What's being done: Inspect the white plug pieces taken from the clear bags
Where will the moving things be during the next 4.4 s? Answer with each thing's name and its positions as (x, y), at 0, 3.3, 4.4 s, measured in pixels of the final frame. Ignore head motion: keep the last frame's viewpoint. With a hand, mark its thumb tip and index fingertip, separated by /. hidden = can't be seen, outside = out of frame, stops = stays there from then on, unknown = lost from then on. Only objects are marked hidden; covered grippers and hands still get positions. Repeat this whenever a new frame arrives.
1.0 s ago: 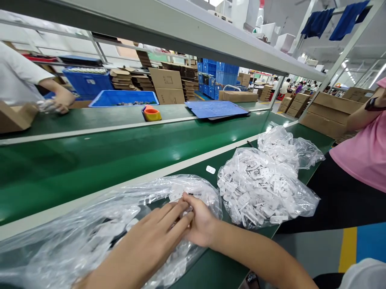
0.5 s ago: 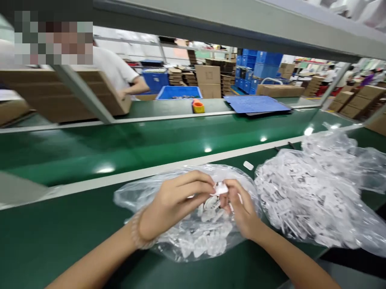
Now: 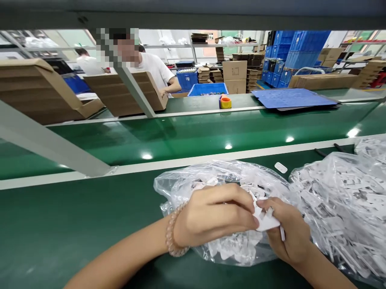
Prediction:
white plug piece with metal prongs: (265, 218) (327, 206) (281, 204)
right hand: (271, 223)/(257, 209) (355, 163)/(327, 190) (289, 184)/(267, 191)

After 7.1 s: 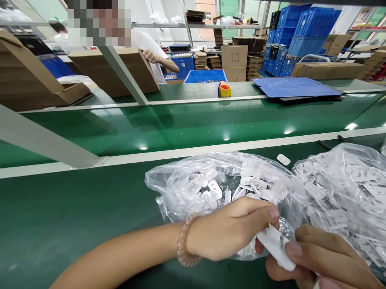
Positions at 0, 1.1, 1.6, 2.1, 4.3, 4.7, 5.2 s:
white plug piece with metal prongs: (276, 245) hidden hidden (338, 191) (298, 282) outside hidden

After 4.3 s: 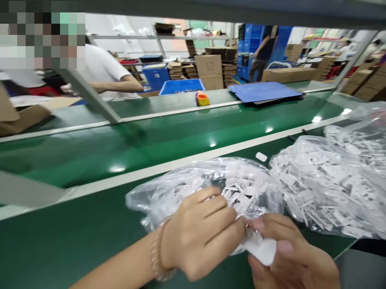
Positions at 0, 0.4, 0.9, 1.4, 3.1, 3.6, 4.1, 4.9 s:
clear bag of white plug pieces: (359, 136) (359, 136) (359, 136) (359, 136) (359, 136) (359, 136) (359, 136) (378, 167)
white plug piece with metal prongs: (259, 246) outside hidden hidden hidden hidden hidden hidden

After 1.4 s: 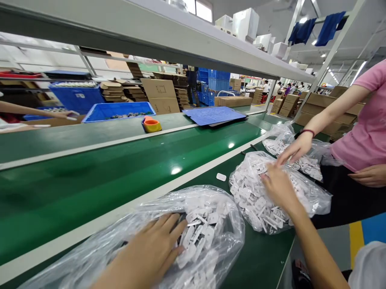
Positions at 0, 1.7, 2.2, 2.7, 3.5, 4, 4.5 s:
clear bag of white plug pieces: (296, 153) (296, 153) (296, 153) (296, 153) (295, 166) (284, 182) (271, 184)
right hand: (268, 169)/(268, 160) (181, 239)/(186, 218) (179, 246)/(191, 240) (180, 243)/(191, 239) (277, 176)/(280, 171) (294, 178)/(284, 174) (273, 151)/(274, 148)

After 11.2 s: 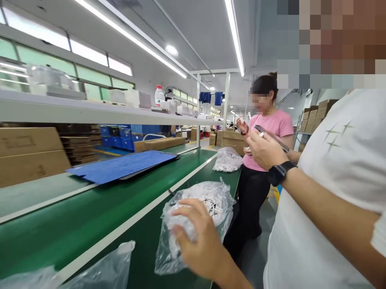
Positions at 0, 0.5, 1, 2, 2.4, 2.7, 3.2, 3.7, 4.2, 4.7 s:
right hand: (176, 231)/(172, 217) (121, 287)/(126, 270) outside unknown

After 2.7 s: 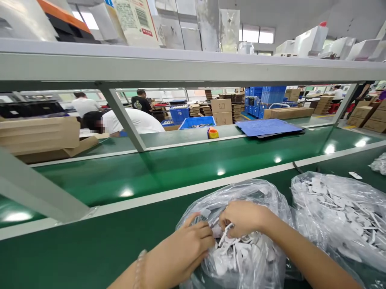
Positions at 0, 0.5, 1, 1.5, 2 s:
large clear bag of white plug pieces: (235, 237) (234, 233) (235, 229) stops
white plug piece with metal prongs: (226, 232) (230, 212) (247, 194) (242, 202) (230, 188)
left hand: (205, 249)/(213, 258) (203, 254)/(202, 244) (253, 207)/(249, 190) (242, 216)/(238, 209) (222, 189)/(222, 180)
right hand: (230, 236)/(224, 229) (234, 217)/(236, 213) (247, 172)/(244, 173) (234, 179)/(235, 182) (228, 205)/(234, 186)

